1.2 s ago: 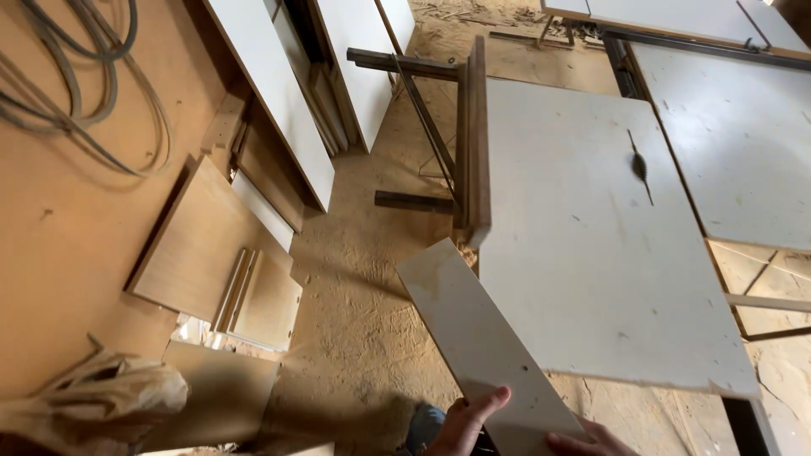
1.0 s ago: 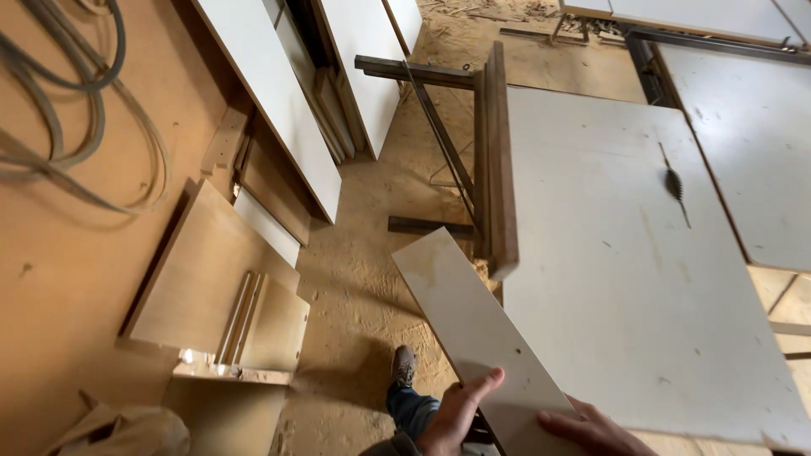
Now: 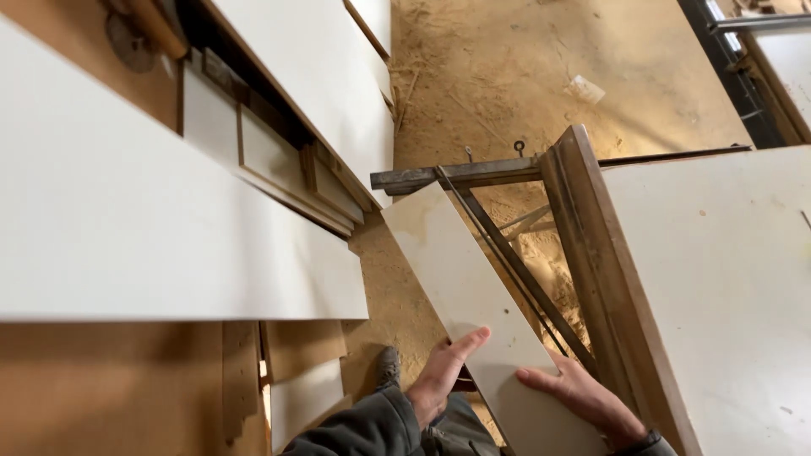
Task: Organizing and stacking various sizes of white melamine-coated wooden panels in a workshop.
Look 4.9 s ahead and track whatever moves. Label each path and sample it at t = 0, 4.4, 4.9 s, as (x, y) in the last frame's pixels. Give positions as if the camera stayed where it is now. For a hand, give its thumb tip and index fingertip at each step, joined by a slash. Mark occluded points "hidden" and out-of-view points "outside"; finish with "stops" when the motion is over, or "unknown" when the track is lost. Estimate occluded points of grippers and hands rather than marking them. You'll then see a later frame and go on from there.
bundle of narrow white boards: (488, 323) outside outside
left hand: (483, 332)/(485, 337) outside outside
right hand: (519, 370)/(517, 354) outside outside

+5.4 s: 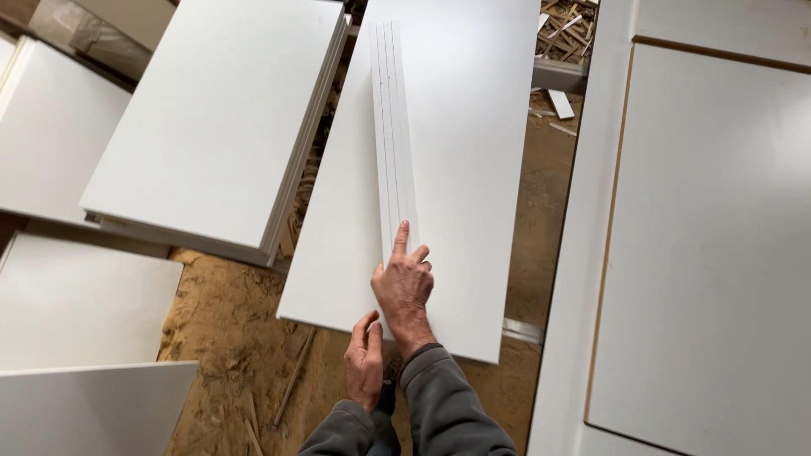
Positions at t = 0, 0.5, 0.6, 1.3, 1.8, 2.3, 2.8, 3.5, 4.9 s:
bundle of narrow white boards: (394, 158) (398, 112) (399, 115) (391, 128) (361, 172) (361, 172) hidden hidden hidden
narrow white melamine board: hidden hidden hidden (420, 139) (434, 279) (636, 446) outside outside outside
left hand: (374, 323)/(375, 310) (361, 248)/(349, 225) (360, 244)/(350, 220) (349, 237)/(327, 217) (421, 302)/(441, 328) outside outside outside outside
right hand: (385, 264)/(409, 223) (353, 192)/(386, 161) (348, 181)/(386, 158) (403, 196)/(409, 208) (425, 433)/(436, 437) outside outside outside outside

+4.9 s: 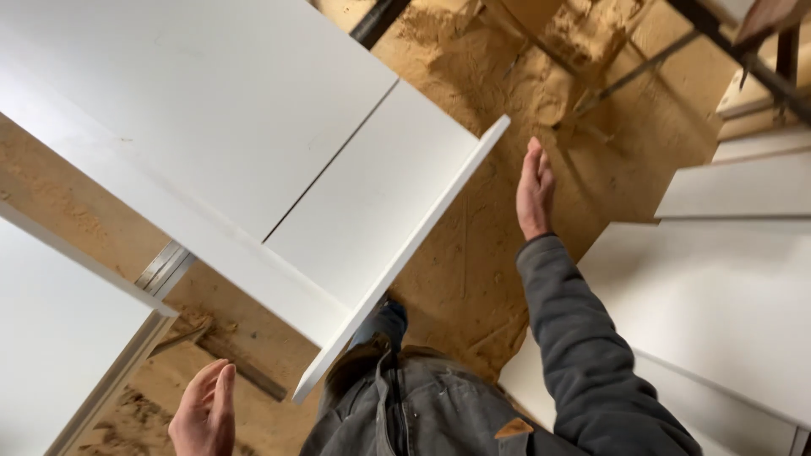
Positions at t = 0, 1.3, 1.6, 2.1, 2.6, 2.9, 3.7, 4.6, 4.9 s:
left hand: (237, 374)/(231, 371) (336, 263)/(331, 290) (330, 263)/(329, 289) (324, 264)/(326, 290) (323, 266)/(327, 289) (323, 266)/(327, 289) (324, 267)/(328, 289) (330, 269)/(329, 291) (392, 339)/(375, 343)
right hand: (538, 151)/(538, 137) (448, 130)/(448, 125) stops

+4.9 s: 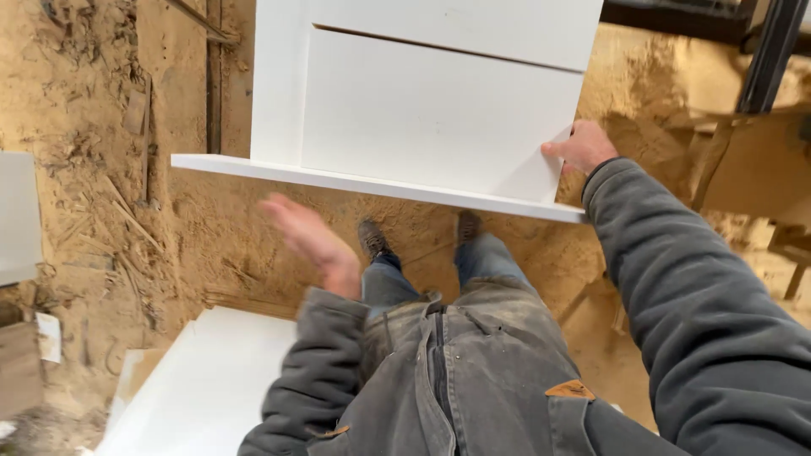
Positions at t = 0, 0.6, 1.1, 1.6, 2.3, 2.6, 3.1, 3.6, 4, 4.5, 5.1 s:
narrow white melamine board: (383, 186) (403, 188) (414, 182) (414, 182) (417, 185) (418, 184) (436, 188) (439, 189) (425, 186) (411, 175) (394, 178)
left hand: (268, 206)/(264, 194) (426, 221)/(447, 183) (432, 219)/(448, 184) (420, 213)/(433, 180) (423, 217)/(430, 183) (424, 214)/(431, 183) (473, 221)/(476, 190) (496, 224)/(495, 194) (492, 219)/(494, 189) (397, 199)/(413, 165) (265, 185)/(295, 149)
right hand: (545, 150)/(553, 147) (514, 127)/(520, 73) (498, 116)/(506, 62) (465, 105)/(467, 45) (464, 108)/(465, 48) (466, 108)/(467, 48) (513, 113)/(513, 51) (534, 114)/(533, 55) (536, 116)/(532, 59) (451, 102)/(460, 44) (375, 99)/(380, 38)

